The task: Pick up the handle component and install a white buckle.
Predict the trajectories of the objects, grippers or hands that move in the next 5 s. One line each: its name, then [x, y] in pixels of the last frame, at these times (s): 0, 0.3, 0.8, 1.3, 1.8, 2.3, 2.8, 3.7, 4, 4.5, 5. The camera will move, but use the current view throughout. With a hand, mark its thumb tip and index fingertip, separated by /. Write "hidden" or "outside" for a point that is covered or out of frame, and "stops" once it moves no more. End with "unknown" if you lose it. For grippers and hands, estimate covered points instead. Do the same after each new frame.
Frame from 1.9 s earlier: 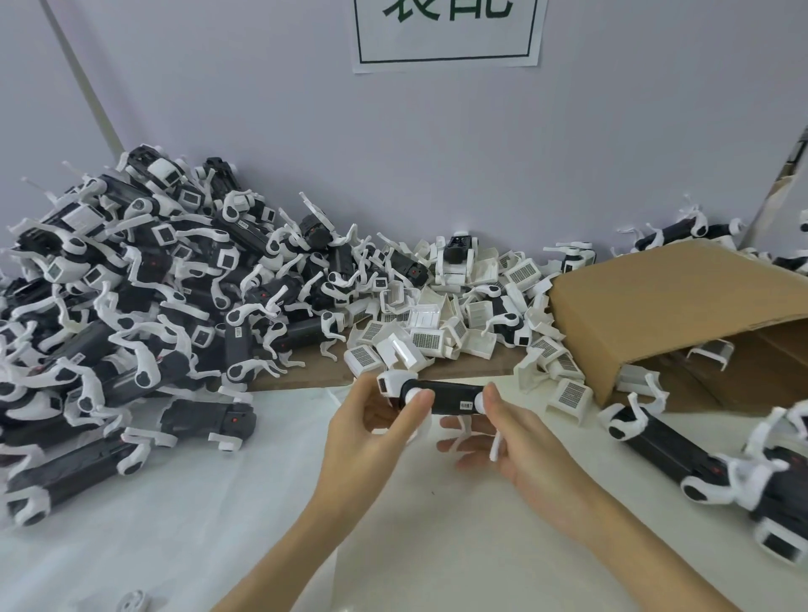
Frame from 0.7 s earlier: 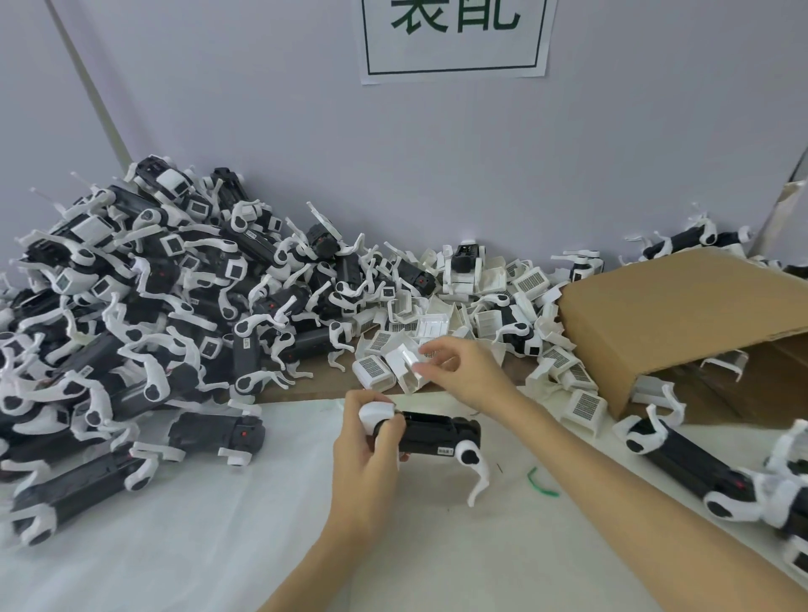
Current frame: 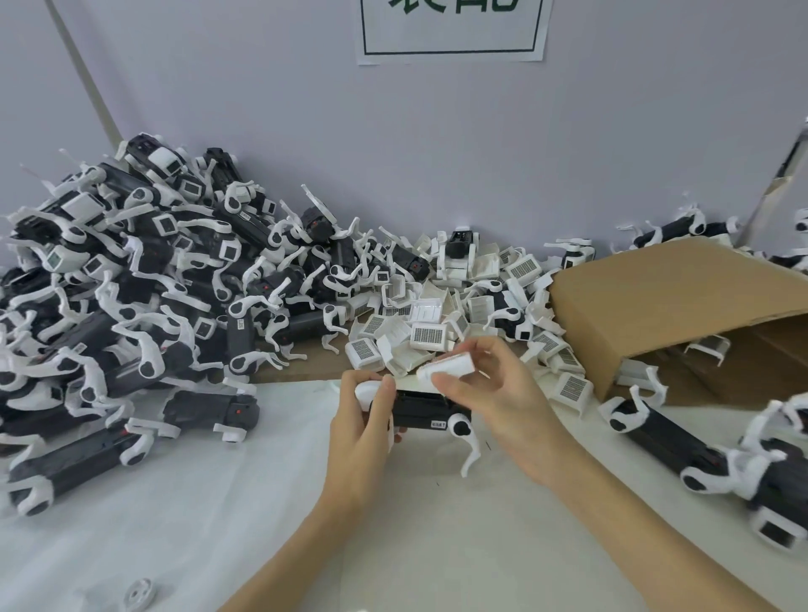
black and white robot dog body: [419, 410] [425, 416] [426, 428] [429, 425] [437, 414] [437, 419] [435, 422] [431, 405] [508, 293] hidden hidden
white buckle with grid panel: [446, 368] [435, 404] [442, 412] [449, 415] [453, 416] [452, 423] [447, 411] [435, 392] hidden hidden hidden
black and white robot dog body: [304, 326] [304, 326] [304, 326] [304, 326] [304, 326] [304, 326] [304, 326] [304, 326] [304, 326] [304, 326] [325, 313]
left hand: [393, 383]/[394, 389] [402, 382]/[407, 390] [420, 394]/[413, 393] [433, 399]/[416, 398] [434, 403]/[423, 385] [434, 403]/[422, 390] [436, 417]/[408, 394] [387, 376]/[401, 394] [353, 364]/[390, 380] [403, 389]/[414, 407] [352, 319]/[337, 325]
right hand: [435, 382]/[452, 355] [423, 423]/[441, 400] [447, 446]/[438, 400] [451, 444]/[448, 402] [446, 439]/[451, 396] [464, 419]/[453, 410] [441, 444]/[436, 391] [460, 417]/[450, 383] [537, 303]/[499, 308] [517, 357]/[478, 360] [511, 362]/[473, 369]

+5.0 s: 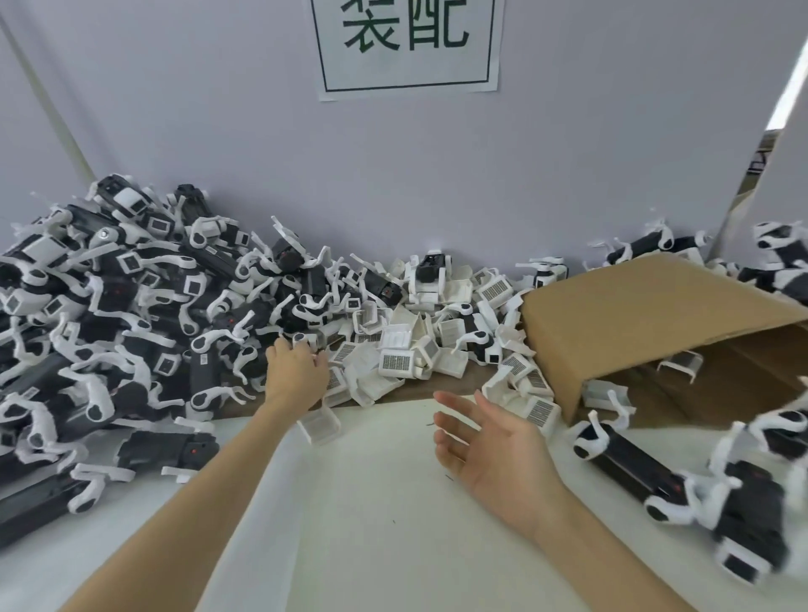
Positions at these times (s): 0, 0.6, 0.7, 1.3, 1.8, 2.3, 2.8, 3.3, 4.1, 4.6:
black and white robot dog body: [290, 343] [416, 412] [401, 412] [389, 426] [386, 434] [382, 434] [381, 426] [407, 455] [391, 428] [388, 444]
left hand: [319, 348]/[306, 355] [377, 410]/[377, 430] [356, 398]/[365, 418] [370, 425]/[370, 428] [359, 429]/[363, 440] [356, 422]/[368, 432] [358, 426]/[369, 411] [398, 463]/[405, 422] [364, 426]/[376, 397] [367, 432]/[374, 421]
right hand: [466, 390]/[430, 398] [451, 403]/[420, 395] [448, 404]/[415, 407] [432, 422]/[425, 406] [418, 465]/[425, 400] [409, 454]/[418, 401] [415, 451]/[421, 390] [427, 473]/[422, 404] [460, 393]/[418, 427] [432, 422]/[415, 432]

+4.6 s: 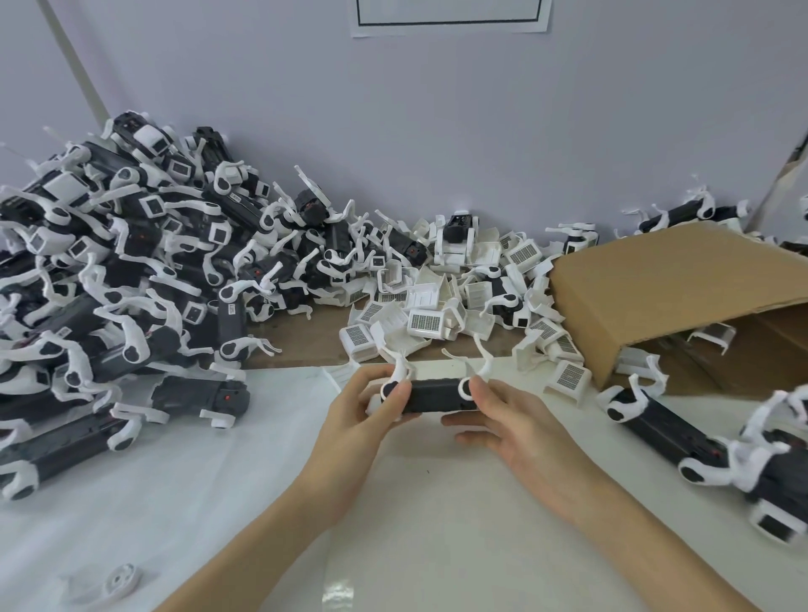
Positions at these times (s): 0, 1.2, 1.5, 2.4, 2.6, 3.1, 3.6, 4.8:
black and white robot dog body: [436, 395] [465, 395] [459, 396] [418, 396] [401, 396] [387, 385] [400, 393] [415, 418]
white buckle with grid panel: hidden hidden hidden hidden hidden [416, 329] [467, 362] [428, 398]
left hand: [409, 384]/[410, 376] [457, 417]/[452, 357] [423, 378]/[442, 362] [411, 415]/[393, 362] [382, 382]/[379, 362] [360, 361]/[360, 386] [373, 369]/[371, 387] [401, 400]/[400, 387]
right hand: [474, 377]/[450, 388] [500, 370]/[453, 387] [499, 369]/[455, 384] [440, 427]/[447, 357] [432, 408]/[425, 371] [412, 351]/[414, 349] [471, 359]/[470, 352] [412, 423]/[414, 368]

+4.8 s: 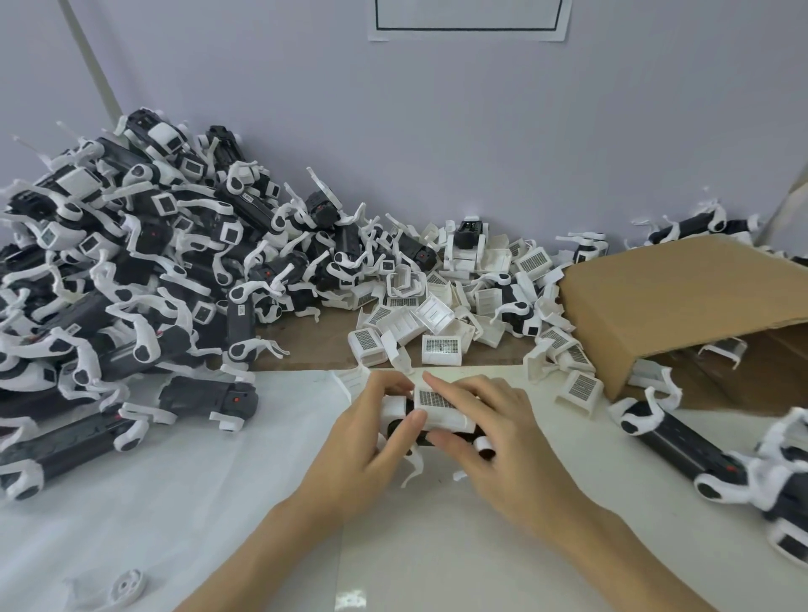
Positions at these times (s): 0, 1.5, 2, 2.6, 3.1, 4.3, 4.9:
black and white robot dog body: [429, 427] [442, 419] [442, 425] [437, 415] [434, 416] [458, 415] [447, 392]
white buckle with grid panel: [443, 406] [457, 426] [452, 425] [441, 403] [438, 403] hidden [467, 377]
left hand: [417, 409]/[414, 395] [439, 435]/[431, 383] [433, 422]/[436, 392] [437, 426]/[427, 383] [435, 424]/[423, 387] [485, 428]/[462, 390] [387, 363]/[427, 378]
right hand: [427, 432]/[428, 375] [444, 434]/[455, 405] [442, 432]/[451, 412] [452, 426]/[451, 389] [446, 429]/[450, 399] [461, 437]/[445, 366] [489, 371]/[461, 373]

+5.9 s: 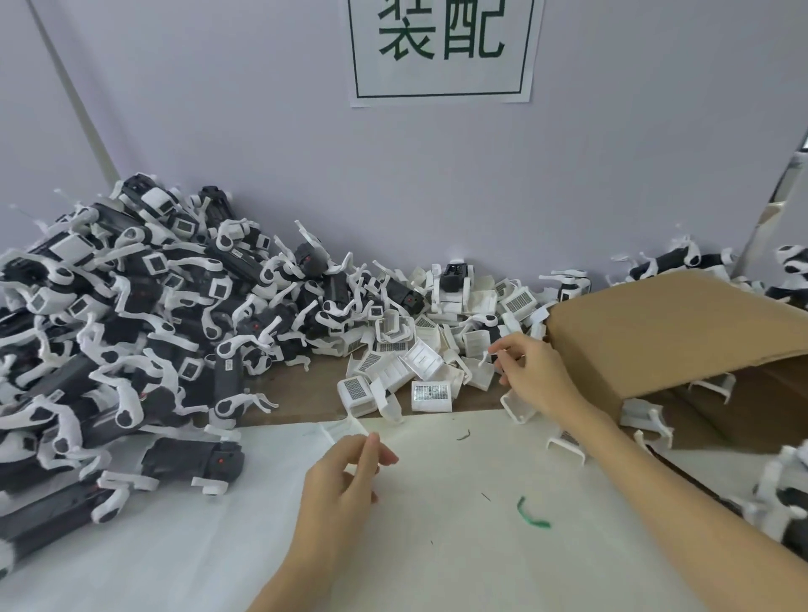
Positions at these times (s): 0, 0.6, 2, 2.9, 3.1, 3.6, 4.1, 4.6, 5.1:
black and white robot dog body: hidden hidden [457, 463] [443, 446] [449, 450] [460, 436] [441, 452] stops
left hand: [382, 436]/[397, 464] [360, 329]/[367, 291] [433, 456]/[408, 408] [425, 471]/[410, 406] [421, 473]/[420, 398] [425, 459]/[422, 415] [392, 430]/[407, 430] [429, 470]/[435, 420] [437, 472]/[432, 431]
right hand: [507, 353]/[493, 354] [478, 376]/[469, 370] [502, 420]/[461, 433] [507, 410]/[453, 423] [496, 420]/[458, 429] [469, 445]/[474, 420] [462, 447]/[461, 430] [452, 468]/[449, 424] [456, 470]/[464, 440]

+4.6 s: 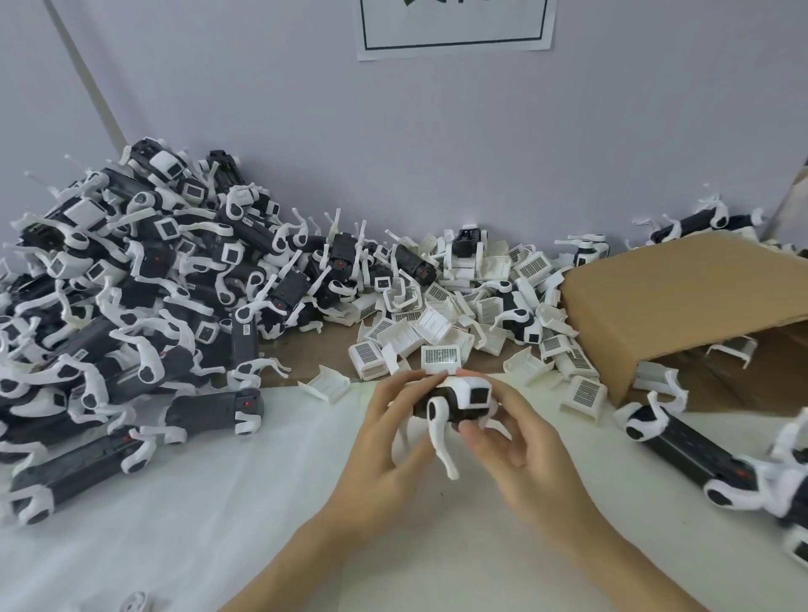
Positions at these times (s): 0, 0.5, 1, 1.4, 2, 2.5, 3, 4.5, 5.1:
black and white robot dog body: [454, 400] [453, 403] [451, 405] [448, 402] [441, 391] [436, 395] [454, 406] [471, 406] [441, 394]
left hand: [439, 425]/[446, 379] [447, 426]/[443, 388] [445, 415]/[439, 380] [425, 396]/[439, 384] [424, 414]/[425, 377] [430, 413]/[422, 375] [458, 451]/[435, 372] [460, 449]/[440, 363] [438, 390]/[410, 400]
right hand: [462, 424]/[459, 382] [466, 426]/[475, 397] [471, 431]/[457, 384] [466, 431]/[462, 382] [475, 404]/[490, 357] [475, 414]/[461, 379] [464, 437]/[474, 367] [500, 380]/[480, 404] [482, 406]/[467, 437]

